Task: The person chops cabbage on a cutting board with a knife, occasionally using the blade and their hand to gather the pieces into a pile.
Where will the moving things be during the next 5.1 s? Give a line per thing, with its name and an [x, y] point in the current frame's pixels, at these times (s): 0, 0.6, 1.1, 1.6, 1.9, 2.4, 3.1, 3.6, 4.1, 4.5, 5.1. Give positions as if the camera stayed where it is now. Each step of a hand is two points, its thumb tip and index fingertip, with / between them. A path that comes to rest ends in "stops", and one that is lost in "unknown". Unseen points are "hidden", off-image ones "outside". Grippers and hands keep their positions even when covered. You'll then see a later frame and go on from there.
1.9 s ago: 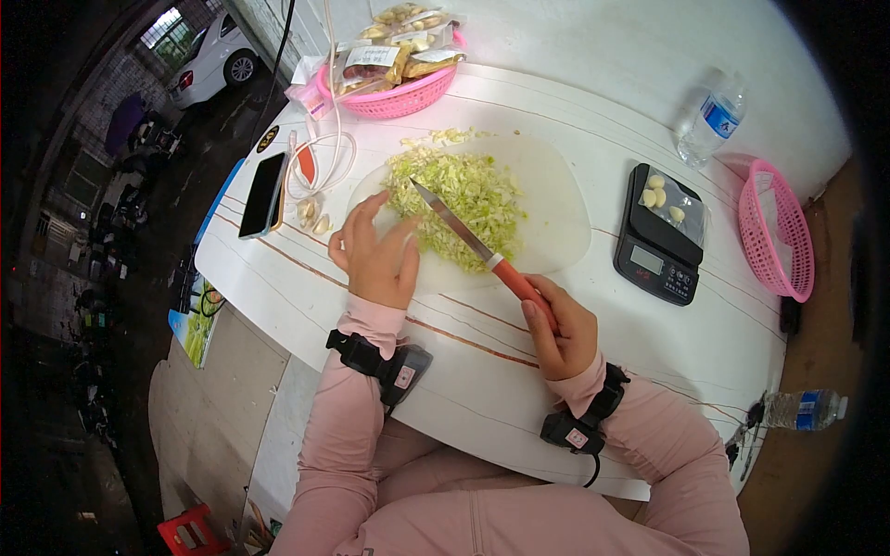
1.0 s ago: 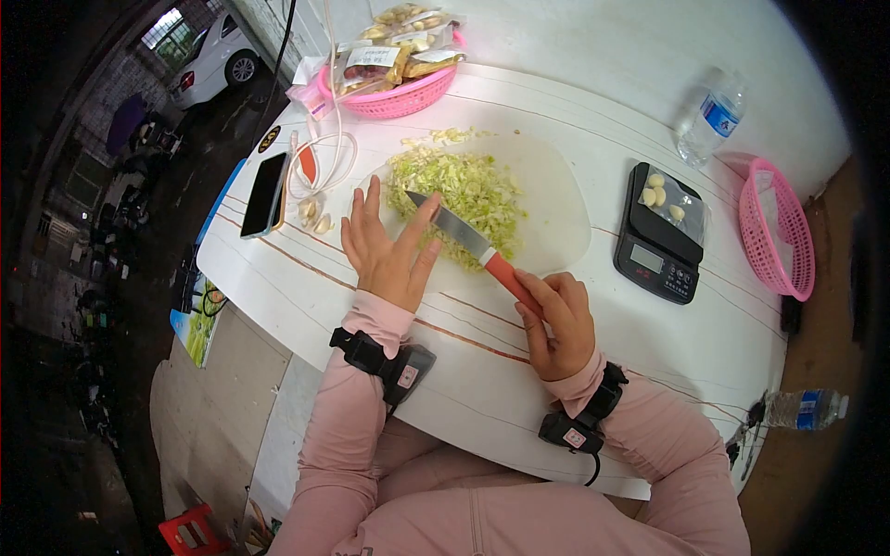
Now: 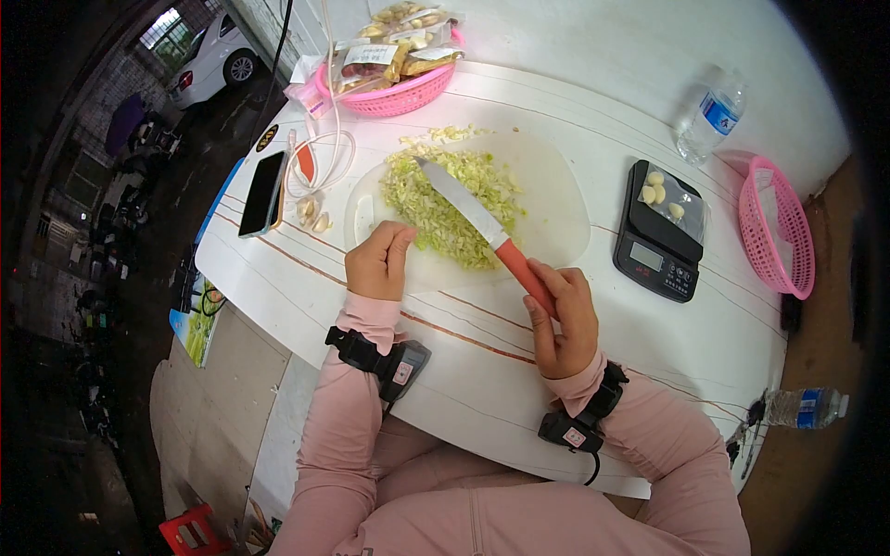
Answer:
orange-handled knife: [494, 236] [461, 278] [459, 279] [457, 281] [468, 266] [468, 266] [475, 258] [460, 266] [450, 253] [473, 242] [473, 245]
left hand: [410, 235]/[405, 240] [340, 223]/[342, 221] [345, 223]/[350, 218] [342, 220]/[348, 212] [347, 218]/[351, 209] [363, 219]/[370, 218] [364, 217]/[378, 216] [335, 219]/[357, 212] [320, 224]/[338, 211] [355, 234]/[345, 218] [367, 232]/[368, 230]
right hand: [530, 301]/[534, 261] [506, 318]/[501, 287] [508, 315]/[500, 288] [508, 314]/[500, 289] [509, 311]/[505, 284] [508, 312]/[502, 283] [523, 307]/[517, 278] [505, 310]/[498, 280] [494, 295]/[487, 269] [522, 289]/[512, 263] [523, 290]/[513, 265]

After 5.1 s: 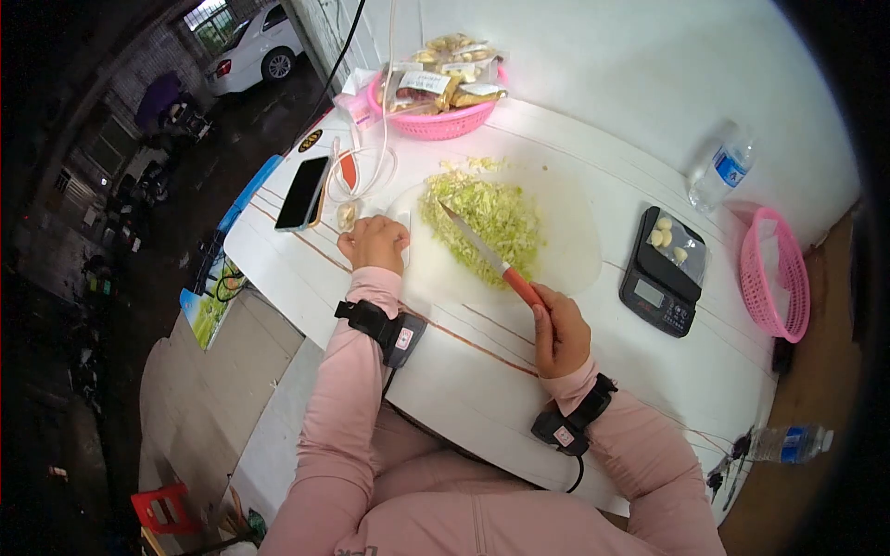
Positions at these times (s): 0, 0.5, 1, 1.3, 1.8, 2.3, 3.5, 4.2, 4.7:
orange-handled knife: [501, 265] [531, 246] [555, 241] [551, 243] [537, 248] [539, 245] [516, 258] [529, 250] [530, 250]
small cabbage leaf piece: hidden hidden hidden hidden hidden hidden [474, 213] [458, 216] [431, 239]
left hand: [400, 244]/[402, 242] [461, 215]/[453, 215] [469, 201]/[462, 197] [458, 201]/[457, 195] [445, 195]/[451, 186] [458, 211]/[459, 196] [482, 224]/[471, 202] [461, 217]/[460, 201] [433, 245]/[435, 231]
right hand: [539, 309]/[533, 286] [561, 297]/[559, 277] [580, 291]/[578, 271] [581, 285]/[576, 270] [569, 290]/[567, 273] [565, 294]/[567, 270] [539, 312]/[541, 284] [558, 302]/[554, 277] [562, 301]/[558, 276]

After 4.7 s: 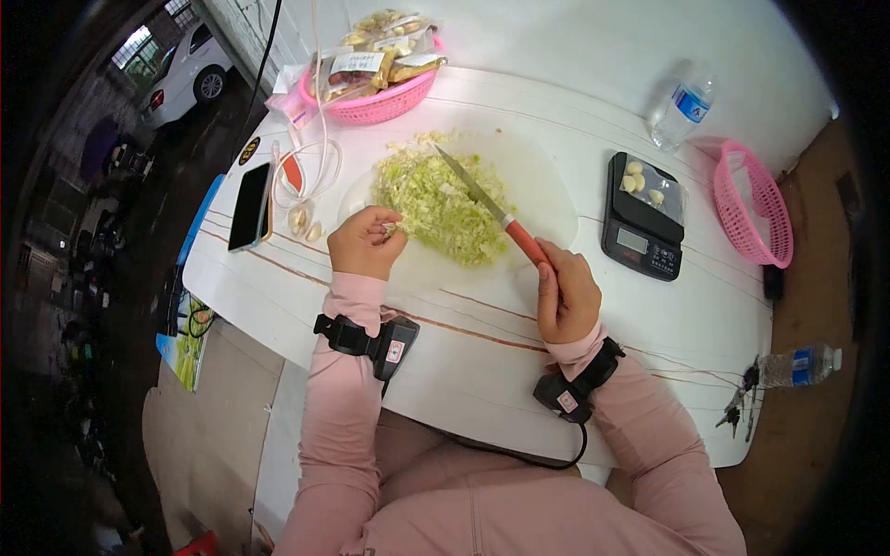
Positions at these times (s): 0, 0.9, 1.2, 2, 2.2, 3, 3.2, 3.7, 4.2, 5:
orange-handled knife: [502, 218] [478, 237] [474, 240] [466, 250] [467, 255] [476, 256] stops
small cabbage leaf piece: [392, 227] [409, 251] [407, 257] [408, 257] [406, 257] [395, 243] [394, 239] [399, 243] [403, 247] [405, 248]
left hand: [395, 233]/[394, 217] [399, 249]/[396, 238] [393, 243]/[388, 242] [397, 246]/[395, 239] [403, 245]/[395, 235] [400, 251]/[390, 236] [398, 246]/[385, 236] [407, 245]/[393, 233] [413, 247]/[407, 235] [392, 244]/[396, 230]
right hand: [547, 266]/[538, 241] [530, 276]/[517, 256] [526, 280]/[513, 259] [515, 288]/[507, 264] [518, 287]/[506, 268] [524, 284]/[512, 269] [526, 288]/[516, 275] [532, 292]/[522, 278] stops

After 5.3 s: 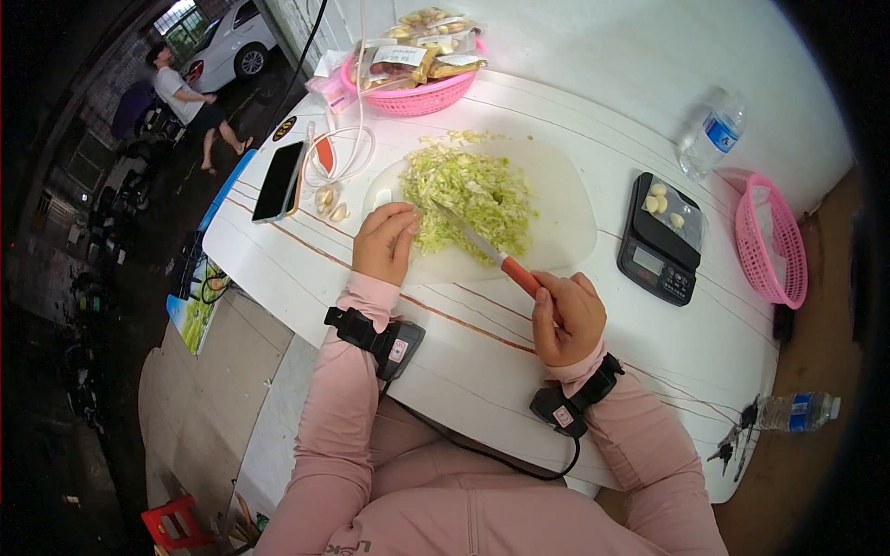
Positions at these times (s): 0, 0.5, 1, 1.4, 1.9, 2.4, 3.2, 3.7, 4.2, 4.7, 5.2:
orange-handled knife: [496, 256] [497, 257] [485, 260] [479, 261] [469, 269] [465, 269] [475, 261] [468, 272] [458, 273] [471, 259] [466, 275]
left hand: [412, 227]/[416, 213] [429, 244]/[425, 227] [430, 249]/[427, 235] [429, 249]/[428, 236] [427, 249]/[426, 237] [427, 250]/[427, 239] [426, 256]/[424, 242] [426, 256]/[421, 243] stops
right hand: [542, 292]/[535, 276] [539, 291]/[531, 277] [527, 295]/[517, 280] [509, 300]/[510, 273] [492, 309]/[493, 280] [484, 309]/[484, 282] [500, 301]/[500, 274] [495, 309]/[493, 284] [480, 310]/[474, 278] [499, 299]/[497, 271] [497, 309]/[492, 285]

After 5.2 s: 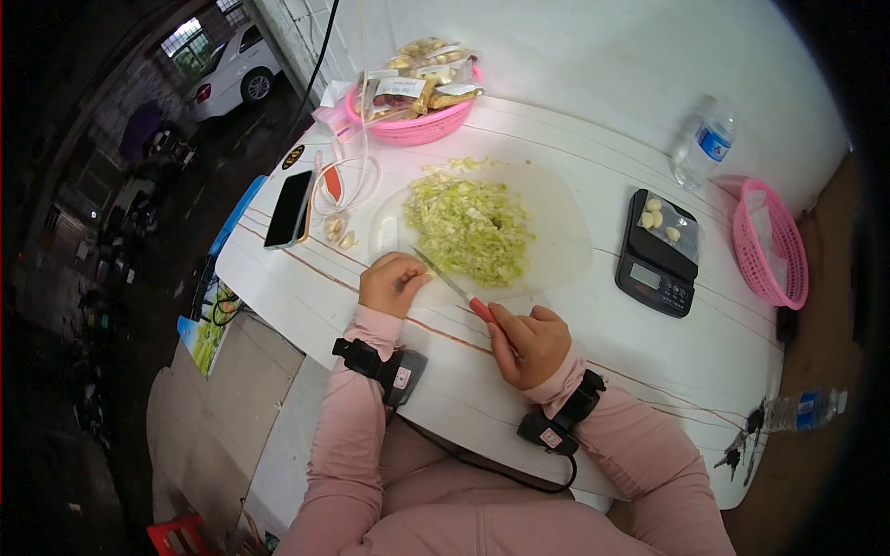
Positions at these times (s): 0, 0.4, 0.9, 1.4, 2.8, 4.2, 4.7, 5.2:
left hand: [425, 278]/[420, 272] [424, 279]/[419, 273] [422, 279]/[421, 273] [418, 280]/[417, 273] [416, 272]/[416, 268] [372, 250]/[387, 245] [389, 253]/[400, 240] [384, 251]/[396, 242]
right hand: [497, 329]/[492, 306] [490, 335]/[485, 310] [482, 334]/[477, 309] [487, 332]/[489, 310] [490, 322]/[491, 299] [488, 325]/[486, 304] [487, 326]/[486, 305] [483, 316]/[486, 295]

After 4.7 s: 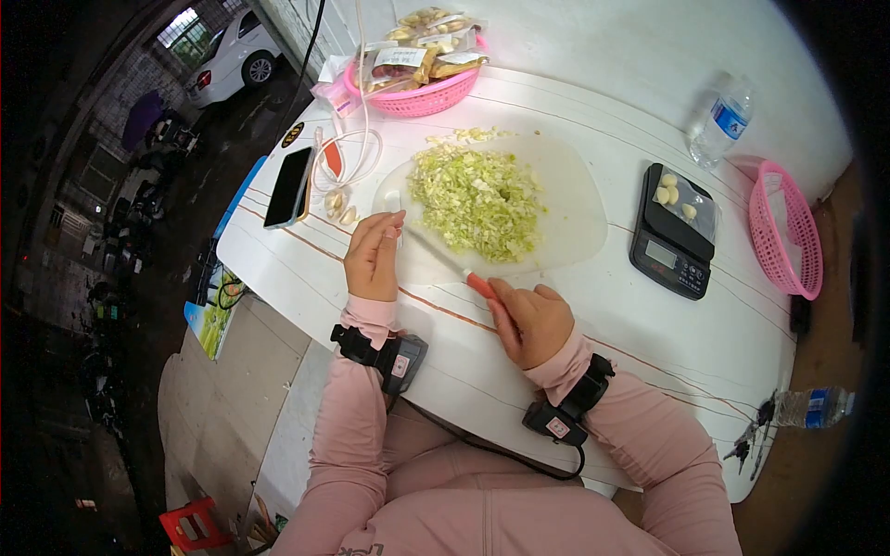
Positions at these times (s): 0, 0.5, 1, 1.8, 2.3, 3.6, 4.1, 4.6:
orange-handled knife: [464, 274] [461, 263] [463, 265] [473, 259] [476, 258] [470, 258] [475, 256] [479, 256]

